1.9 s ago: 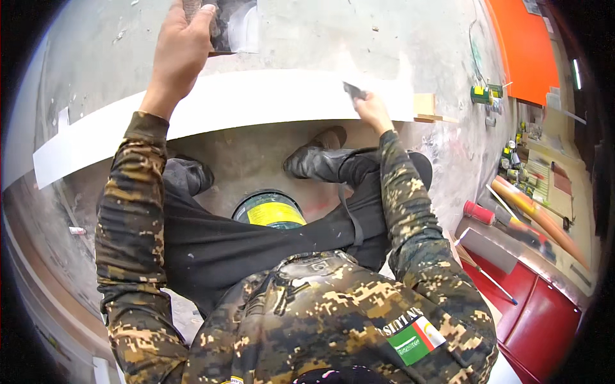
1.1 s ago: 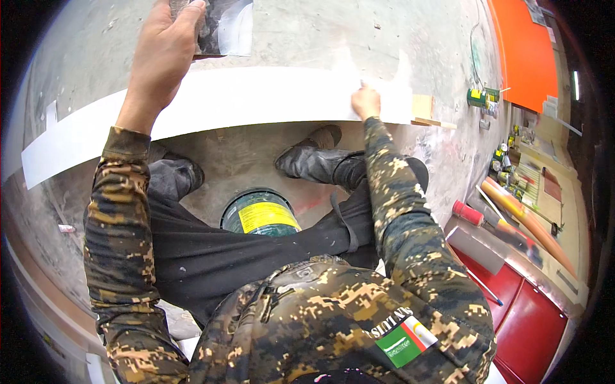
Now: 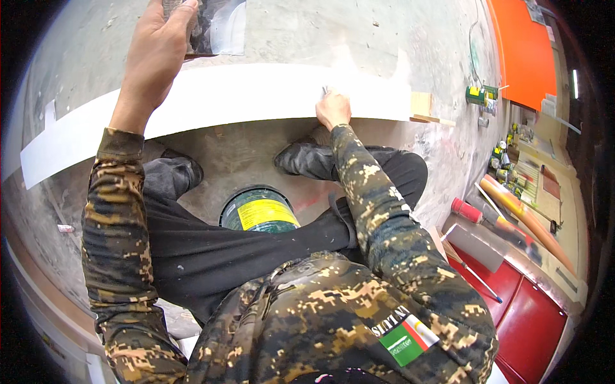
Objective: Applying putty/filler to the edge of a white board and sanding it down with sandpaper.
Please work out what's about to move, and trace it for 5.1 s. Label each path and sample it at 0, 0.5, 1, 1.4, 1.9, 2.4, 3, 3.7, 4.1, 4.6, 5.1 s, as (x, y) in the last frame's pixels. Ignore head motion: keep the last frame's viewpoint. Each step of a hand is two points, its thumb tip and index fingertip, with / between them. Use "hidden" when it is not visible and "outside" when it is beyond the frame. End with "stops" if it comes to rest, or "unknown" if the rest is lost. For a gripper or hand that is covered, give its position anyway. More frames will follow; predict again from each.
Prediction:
wide metal putty scraper: (209, 27) (201, 35) (194, 34) (191, 37) (187, 44) (186, 37) (194, 35) (197, 34) (204, 32) (193, 43) (196, 40)
dark metal putty scraper: (326, 92) (352, 85) (281, 97) (310, 105) (327, 86) (252, 112) (341, 92) (232, 116) (341, 90) (365, 96) (240, 115)
left hand: (192, 4)/outside outside (172, 0)/outside (170, 2)/outside (167, 3)/outside (171, 1)/outside (173, 2)/outside outside outside outside outside
right hand: (334, 95)/(334, 93) (349, 95)/(348, 95) (286, 101)/(285, 89) (318, 106)/(316, 102) (328, 93)/(329, 93) (264, 108)/(262, 100) (335, 101)/(336, 98) (241, 123)/(238, 115) (336, 93)/(336, 89) (356, 102)/(357, 102) (247, 121)/(246, 113)

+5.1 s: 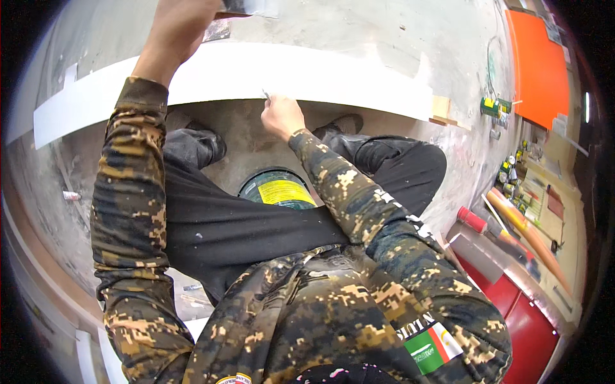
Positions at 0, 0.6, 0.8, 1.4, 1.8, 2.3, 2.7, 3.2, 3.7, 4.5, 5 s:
wide metal putty scraper: (248, 8) (276, 23) (277, 23) (304, 25) outside outside (158, 1) (167, 2) (177, 1) (182, 2) (185, 1)
dark metal putty scraper: (266, 96) (308, 50) (301, 50) (325, 51) (452, 119) (417, 127) (410, 119) (421, 124) (421, 126) (419, 124) (404, 119)
left hand: outside (268, 11)/(274, 10) (270, 13)/(275, 8) (298, 14)/(300, 1) outside (150, 14)/outside outside outside outside outside (160, 11)/outside
right hand: (274, 102)/(272, 96) (305, 74)/(300, 37) (303, 81)/(297, 43) (326, 79)/(318, 52) (451, 126)/(457, 115) (414, 131)/(419, 122) (405, 128)/(409, 120) (421, 128)/(419, 125) (419, 131)/(418, 123) (417, 128)/(416, 125) (400, 127)/(404, 113)

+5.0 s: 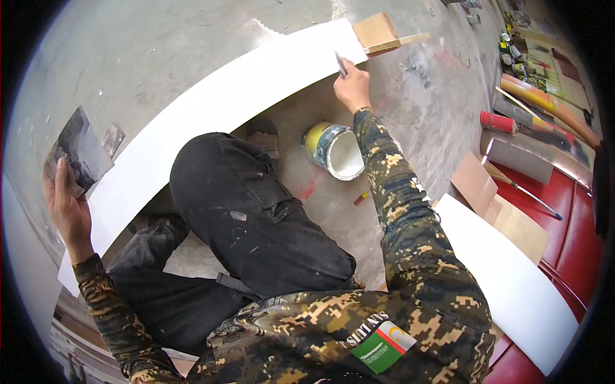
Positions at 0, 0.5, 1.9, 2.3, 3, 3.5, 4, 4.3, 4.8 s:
dark metal putty scraper: (341, 65) (354, 64) (365, 59) (263, 106) (320, 71) (272, 98) (296, 86) (270, 105) (250, 114)
left hand: (72, 174)/(64, 156) (59, 170)/(59, 152) (62, 170)/(59, 151) (58, 167)/(58, 149) (71, 174)/(63, 156) (60, 162)/(60, 145) (58, 167)/(57, 148) (62, 160)/(60, 141) (61, 158)/(61, 138)
right hand: (342, 76)/(339, 59) (354, 75)/(355, 61) (366, 68)/(364, 57) (271, 117)/(268, 105) (322, 81)/(323, 71) (272, 114)/(271, 93) (302, 97)/(301, 85) (279, 115)/(273, 99) (258, 121)/(252, 110)

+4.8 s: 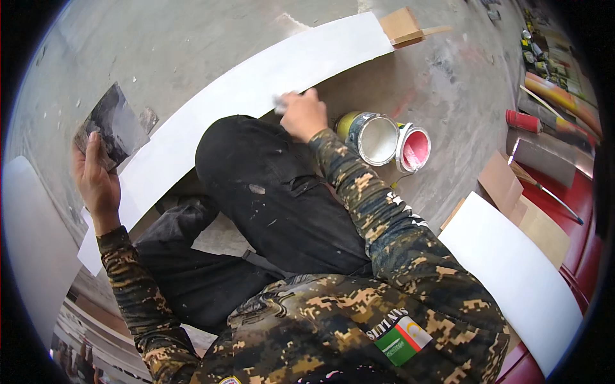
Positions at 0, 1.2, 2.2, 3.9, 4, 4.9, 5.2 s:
wide metal putty scraper: (111, 128) (104, 141) (110, 132) (173, 98) (171, 100) (124, 172) (138, 172)
dark metal putty scraper: (281, 104) (348, 78) (342, 90) (265, 49) (241, 61) (195, 162) (197, 159)
left hand: (90, 139)/(90, 121) (84, 153)/(85, 140) (91, 147)/(88, 132) (137, 119)/(144, 100) (141, 117)/(148, 99) (123, 189)/(113, 180) (134, 185)/(122, 179)
right hand: (288, 111)/(283, 100) (339, 81)/(345, 72) (339, 96)/(345, 84) (331, 51)/(278, 23) (296, 66)/(254, 31) (214, 186)/(189, 174) (207, 184)/(185, 172)

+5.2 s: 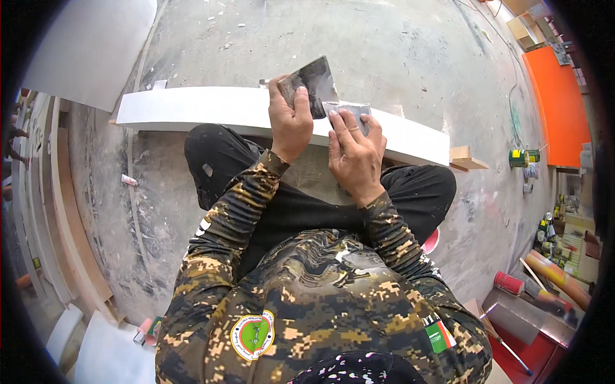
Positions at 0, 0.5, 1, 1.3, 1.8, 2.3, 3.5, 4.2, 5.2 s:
wide metal putty scraper: (309, 87) (303, 94) (324, 104) (344, 115) (332, 109) (320, 105) (214, 69) (208, 88) (229, 69)
dark metal putty scraper: (348, 117) (358, 98) (396, 123) (369, 141) (384, 108) (364, 101) (358, 154) (357, 148) (257, 124)
left hand: (299, 89)/(292, 79) (298, 94)/(294, 83) (315, 96)/(314, 88) (342, 113)/(336, 98) (328, 105)/(320, 87) (321, 106)/(308, 96) (198, 62)/(188, 50) (191, 65)/(192, 59) (204, 53)/(198, 39)
right hand: (333, 135)/(334, 116) (345, 119)/(345, 97) (410, 121)/(402, 112) (378, 129)/(377, 124) (392, 104)/(393, 106) (361, 108)/(363, 96) (360, 158)/(357, 153) (356, 149)/(354, 145) (260, 126)/(265, 125)

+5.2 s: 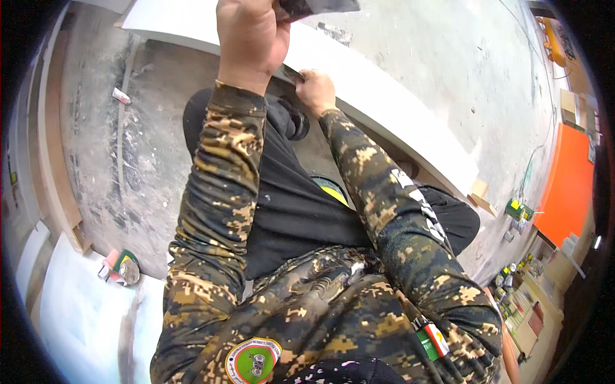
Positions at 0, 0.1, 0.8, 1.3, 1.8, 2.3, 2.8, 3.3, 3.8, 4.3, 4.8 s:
wide metal putty scraper: (315, 8) outside (356, 50) (360, 50) (389, 89) (380, 84) (370, 86) (381, 105) (379, 78) (374, 85) (351, 61)
dark metal putty scraper: (291, 76) (292, 73) (398, 101) (396, 121) (410, 120) (463, 128) (412, 115) (390, 151) (414, 143) (440, 106) (411, 82)
left hand: outside outside (352, 52)/(340, 33) (348, 48)/(342, 29) (380, 92)/(380, 70) (368, 77)/(371, 59) (364, 82)/(354, 62) (377, 97)/(376, 74) (371, 79)/(365, 55) (365, 81)/(365, 63) (350, 56)/(339, 44)
right hand: (294, 79)/(299, 80) (297, 81)/(299, 74) (392, 98)/(402, 74) (405, 122)/(401, 112) (424, 119)/(420, 112) (461, 136)/(459, 130) (399, 119)/(400, 111) (397, 137)/(392, 131) (423, 146)/(419, 132) (453, 110)/(443, 90) (420, 87)/(415, 76)

